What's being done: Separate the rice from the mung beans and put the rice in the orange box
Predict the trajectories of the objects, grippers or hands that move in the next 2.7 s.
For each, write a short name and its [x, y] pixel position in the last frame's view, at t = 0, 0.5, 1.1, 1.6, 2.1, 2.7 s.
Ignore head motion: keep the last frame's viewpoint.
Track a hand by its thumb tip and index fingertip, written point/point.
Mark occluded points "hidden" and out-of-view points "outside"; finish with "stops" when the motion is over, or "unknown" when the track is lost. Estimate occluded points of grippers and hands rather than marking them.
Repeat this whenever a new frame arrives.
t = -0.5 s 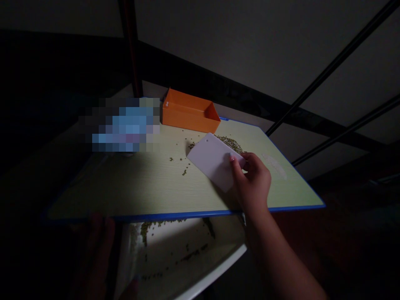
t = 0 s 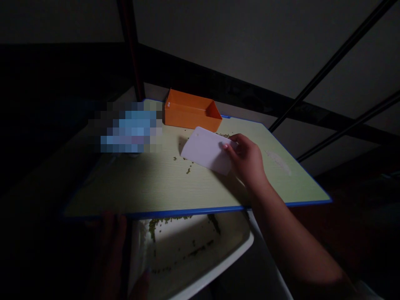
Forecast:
white plastic scraper: [208, 150] [209, 155] [208, 172] [209, 183] [214, 176] [196, 179]
right hand: [224, 146]/[226, 146] [224, 148]/[227, 149] [223, 162]/[226, 162] [224, 169]/[226, 170] [230, 165]/[232, 166] [210, 162]/[211, 163]

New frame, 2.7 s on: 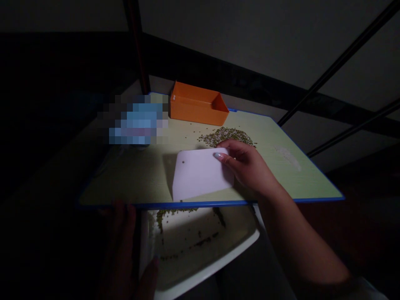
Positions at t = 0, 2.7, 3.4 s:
white plastic scraper: [202, 172] [194, 137] [193, 159]
right hand: [216, 156]/[217, 156] [208, 130]/[213, 131] [203, 142]/[206, 144]

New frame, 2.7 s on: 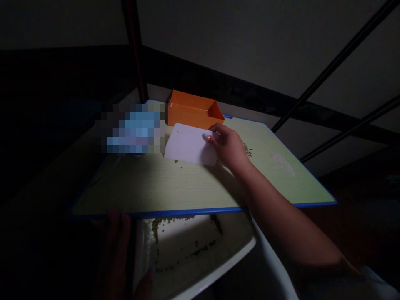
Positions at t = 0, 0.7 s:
white plastic scraper: [191, 144] [190, 166]
right hand: [205, 137]/[209, 138] [200, 149]/[203, 152]

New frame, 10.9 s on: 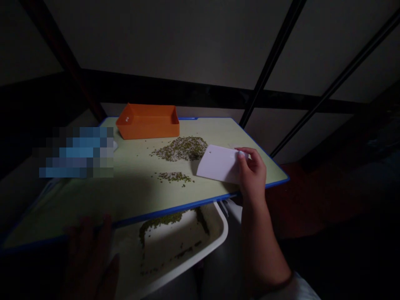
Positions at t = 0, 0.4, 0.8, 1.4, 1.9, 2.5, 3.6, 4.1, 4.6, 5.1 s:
white plastic scraper: [221, 164] [219, 166] [216, 168] [216, 168] [214, 168] [211, 167] [207, 169] [201, 172] [191, 179] [187, 181]
right hand: [239, 153]/[236, 151] [233, 155]/[230, 152] [232, 156]/[228, 154] [233, 157]/[229, 155] [232, 158]/[228, 155] [229, 157]/[225, 155] [224, 158]/[220, 155] [219, 161]/[214, 157] [209, 165]/[204, 162] [205, 166]/[199, 163]

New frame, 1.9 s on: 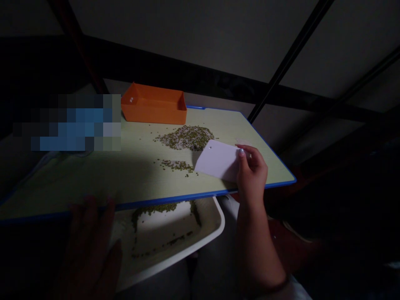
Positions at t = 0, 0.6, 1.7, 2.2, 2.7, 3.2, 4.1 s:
white plastic scraper: [220, 161] [217, 159] [212, 161] [206, 163] [195, 169] [191, 171] [186, 177]
right hand: [241, 152]/[237, 149] [238, 151]/[234, 148] [233, 152]/[228, 148] [227, 154]/[222, 149] [216, 157]/[211, 153] [211, 157]/[206, 153] [206, 162]/[201, 158]

